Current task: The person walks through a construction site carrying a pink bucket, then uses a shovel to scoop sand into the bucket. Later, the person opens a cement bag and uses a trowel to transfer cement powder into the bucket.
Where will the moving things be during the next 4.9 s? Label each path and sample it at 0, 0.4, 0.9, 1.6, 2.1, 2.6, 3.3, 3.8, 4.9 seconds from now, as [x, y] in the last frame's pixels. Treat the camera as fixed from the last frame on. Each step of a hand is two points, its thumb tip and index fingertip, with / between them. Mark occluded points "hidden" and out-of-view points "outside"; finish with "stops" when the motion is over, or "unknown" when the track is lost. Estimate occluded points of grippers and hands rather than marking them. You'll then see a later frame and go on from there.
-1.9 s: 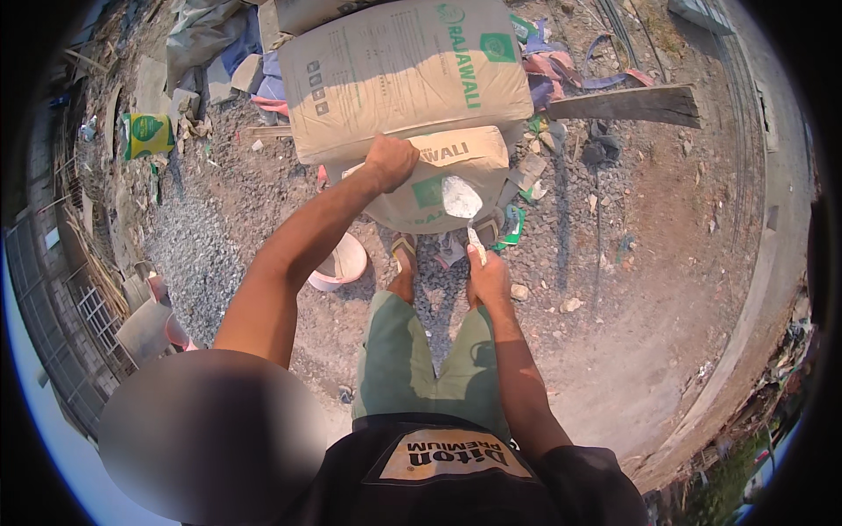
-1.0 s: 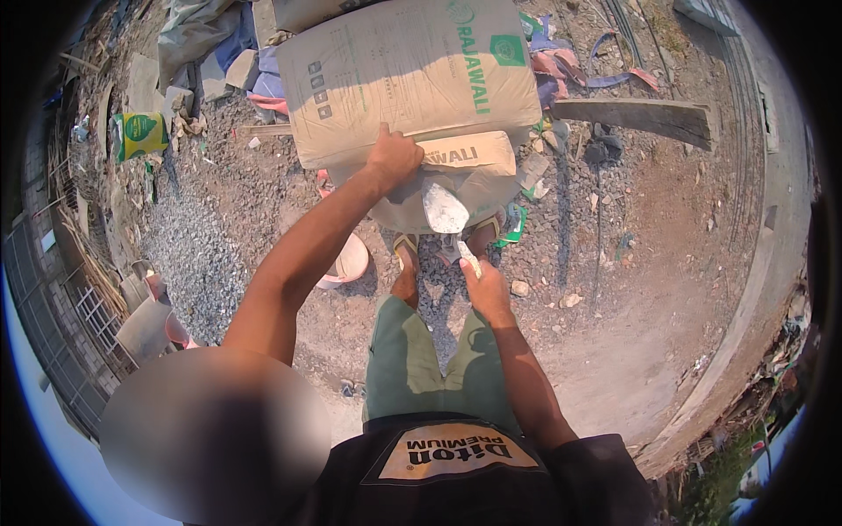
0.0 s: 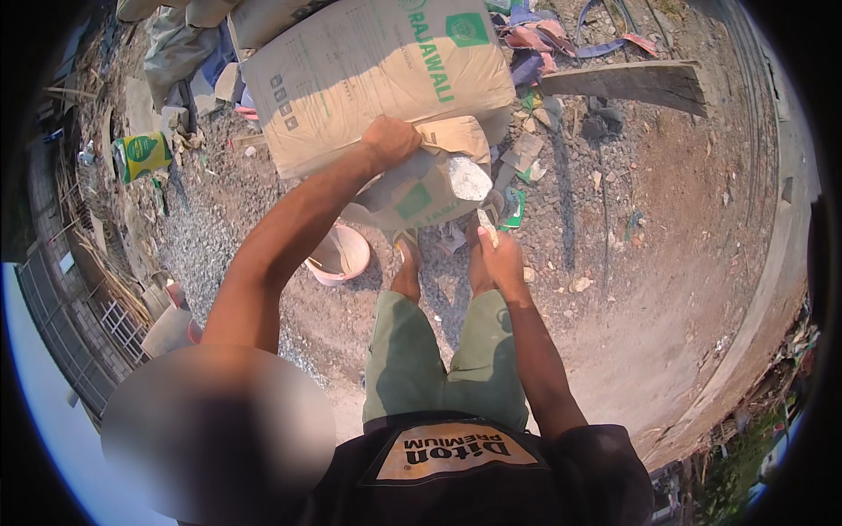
metal trowel: [475, 193] [417, 199] [502, 222] [504, 226] [520, 190] [492, 173] [488, 172] [488, 168] [387, 219]
left hand: [408, 145]/[400, 144] [403, 142]/[399, 140] [446, 149]/[455, 127] [441, 146]/[452, 132] [440, 139]/[454, 127] [439, 134]/[454, 124] [435, 131]/[448, 122] [427, 124]/[437, 120] [351, 177]/[347, 149]
right hand: [482, 235]/[491, 244] [437, 237]/[454, 245] [506, 263]/[514, 271] [513, 260]/[519, 267] [532, 219]/[540, 226] [512, 208]/[523, 217] [508, 211]/[519, 221] [500, 211]/[511, 218] [405, 258]/[428, 265]

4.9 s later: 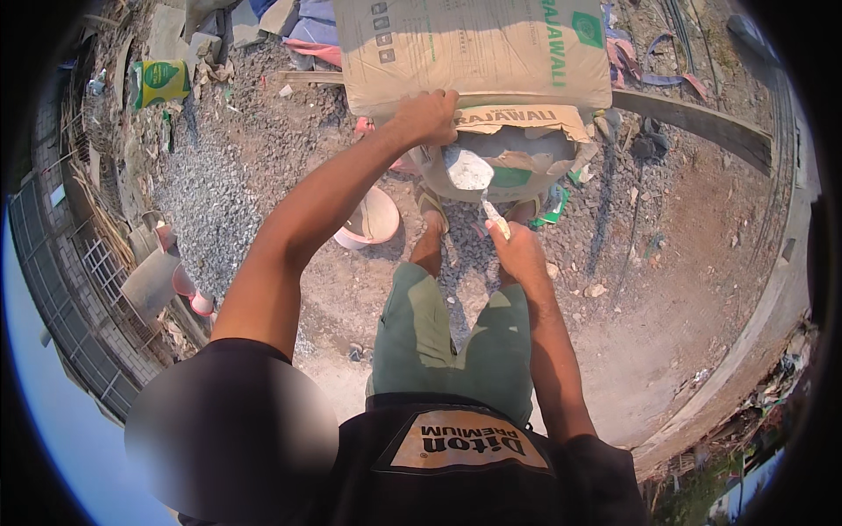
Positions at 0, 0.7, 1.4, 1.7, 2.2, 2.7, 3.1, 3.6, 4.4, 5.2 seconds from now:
metal trowel: [476, 183] [501, 219] [488, 133] [512, 168] [513, 174] [510, 170] [509, 187] [555, 218] [549, 136] [529, 149]
brown paper cement bag: [505, 155] [510, 151] [518, 155] [494, 152] [500, 151] [498, 151] stops
left hand: [448, 130]/[447, 100] [459, 156]/[454, 152] [434, 161]/[442, 160] [427, 138]/[437, 132] [440, 161]/[451, 140] [427, 129]/[433, 121] [420, 70]/[417, 65] [420, 127]/[413, 91] [526, 220]/[519, 188] [393, 227]/[373, 232]
right hand: [493, 228]/[507, 239] [492, 276]/[494, 289] [454, 174]/[461, 170] [457, 184]/[460, 186] [459, 191]/[464, 193] [458, 191]/[461, 194] [455, 202]/[459, 204] [531, 247]/[542, 231] [577, 148]/[577, 144] [557, 166]/[553, 147]

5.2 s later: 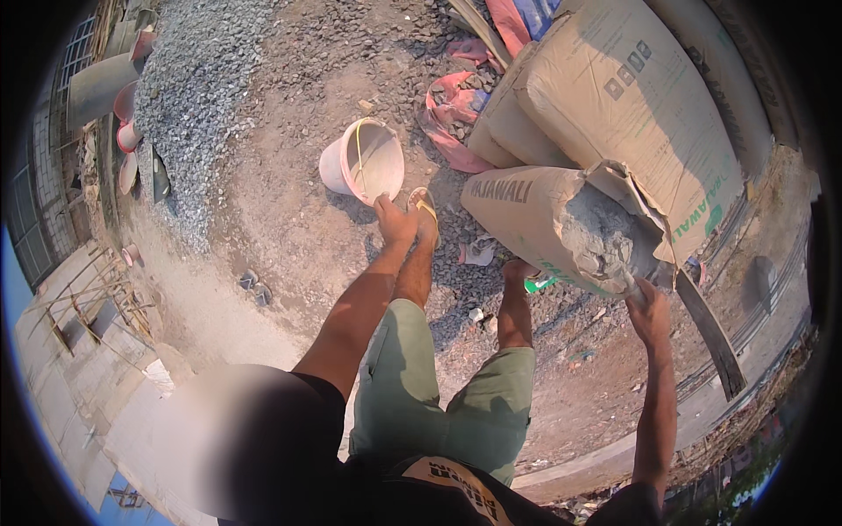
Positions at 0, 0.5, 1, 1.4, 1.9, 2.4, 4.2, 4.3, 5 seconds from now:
metal trowel: [618, 263] [618, 274] [625, 275] [692, 330] [721, 189] [673, 339] [712, 321] [724, 319] [682, 313]
pink bucket with yellow handle: [364, 162] [372, 167] [553, 17] [692, 110] [717, 137] [705, 145] stops
left hand: [412, 208]/[385, 196] [345, 178]/[338, 183] [481, 98]/[478, 89] [644, 92]/[629, 78] [671, 79]/[655, 36] [675, 69]/[665, 30] [691, 65]/[663, 26] [691, 66]/[663, 26] [686, 60]/[667, 25]
right hand: [631, 297]/[636, 279] [622, 324]/[631, 308] [625, 322]/[634, 302] [685, 385]/[694, 365] [725, 256]/[732, 241] [669, 388]/[676, 376] [723, 381]/[724, 356] [733, 382]/[734, 356] [683, 369]/[692, 353]

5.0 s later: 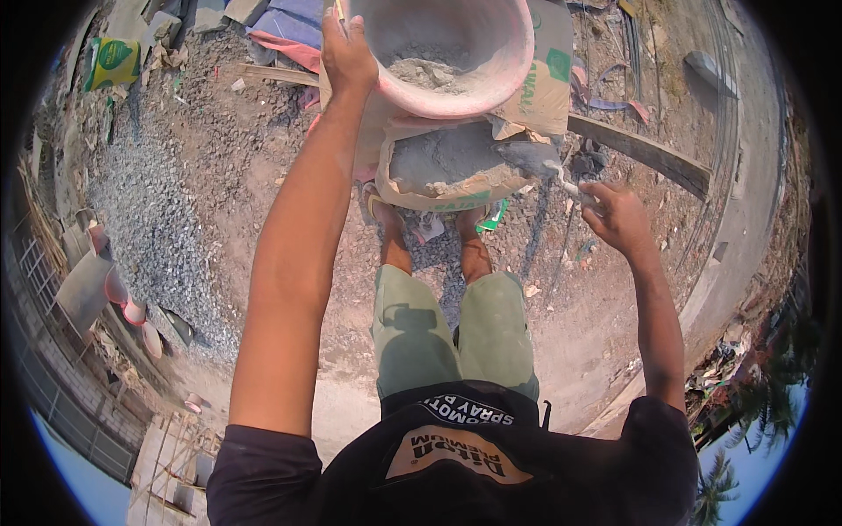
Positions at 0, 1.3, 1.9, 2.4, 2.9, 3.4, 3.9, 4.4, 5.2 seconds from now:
metal trowel: [545, 166] [475, 168] [485, 173] [506, 122] [521, 45] [480, 158] [455, 168] [476, 171] [432, 38]
left hand: [358, 19]/[337, 9] [357, 57]/[349, 54] [370, 59]/[356, 58] [362, 21]/[336, 13] [358, 21]/[335, 12] [364, 29]/[344, 23] [361, 41]/[348, 37] [361, 25]/[343, 21] [352, 19]/[325, 11]
right hand: [590, 208]/[588, 188] [491, 176]/[489, 165] [523, 195]/[520, 181] [581, 168]/[572, 145] [565, 110]/[568, 91] [492, 168]/[500, 159] [470, 175]/[473, 166] [514, 193]/[519, 181] [477, 73]/[476, 64]

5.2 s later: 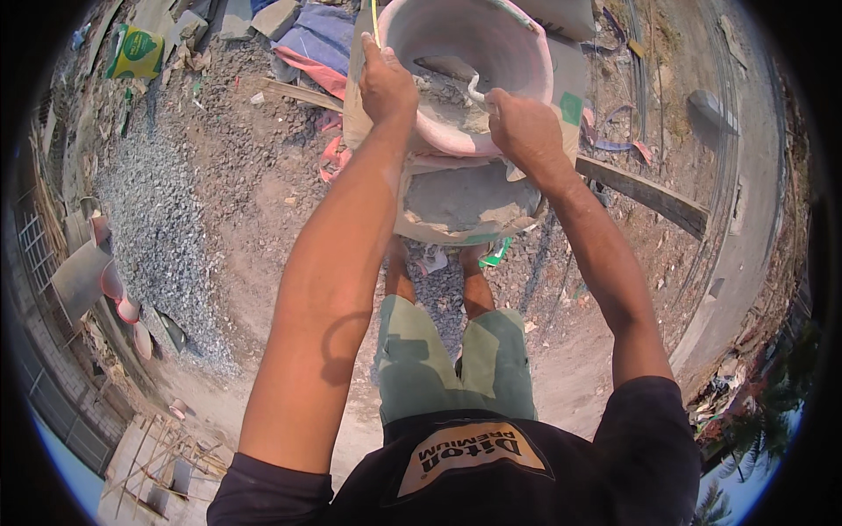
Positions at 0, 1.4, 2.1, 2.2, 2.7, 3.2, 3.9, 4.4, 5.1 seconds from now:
metal trowel: [463, 79] [485, 210] [501, 209] [511, 208] [481, 81] [534, 169] [484, 209] [466, 213] [539, 176]
pink bucket with yellow handle: [464, 72] [472, 89] [467, 80] [469, 76] [466, 66] [466, 76] [465, 85] [466, 84] [465, 70]
right hand: [502, 117]/[502, 107] [499, 218]/[501, 206] [549, 233]/[554, 220] [564, 236]/[567, 223] [522, 105]/[527, 97] [576, 224]/[582, 204] [499, 216]/[506, 215] [493, 223]/[499, 217] [597, 210]/[598, 212]

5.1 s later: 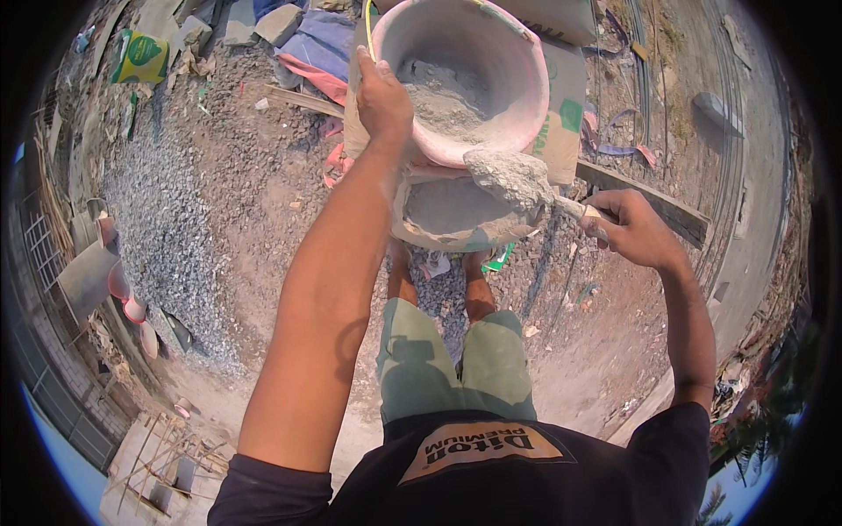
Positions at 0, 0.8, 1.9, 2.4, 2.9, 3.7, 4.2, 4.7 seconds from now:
metal trowel: [531, 188] [536, 167] [489, 222] [481, 223] [515, 218] [511, 94] [499, 198] [461, 205]
pink bucket with yellow handle: [459, 82] [459, 88] [468, 103] [479, 101] [462, 81] [457, 81] [466, 97] [456, 96]
left hand: [384, 64]/[359, 50] [384, 62]/[358, 48] [372, 83]/[379, 85] [401, 65]/[383, 57] [389, 64]/[364, 50] [386, 63]/[361, 49] [388, 83]/[388, 84] [376, 83]/[373, 86]
right hand: [588, 222]/[590, 224] [586, 220]/[584, 195] [505, 230]/[513, 228] [515, 235]/[515, 232] [570, 247]/[565, 238] [551, 137]/[553, 112] [524, 223]/[530, 212] [477, 220]/[487, 211]

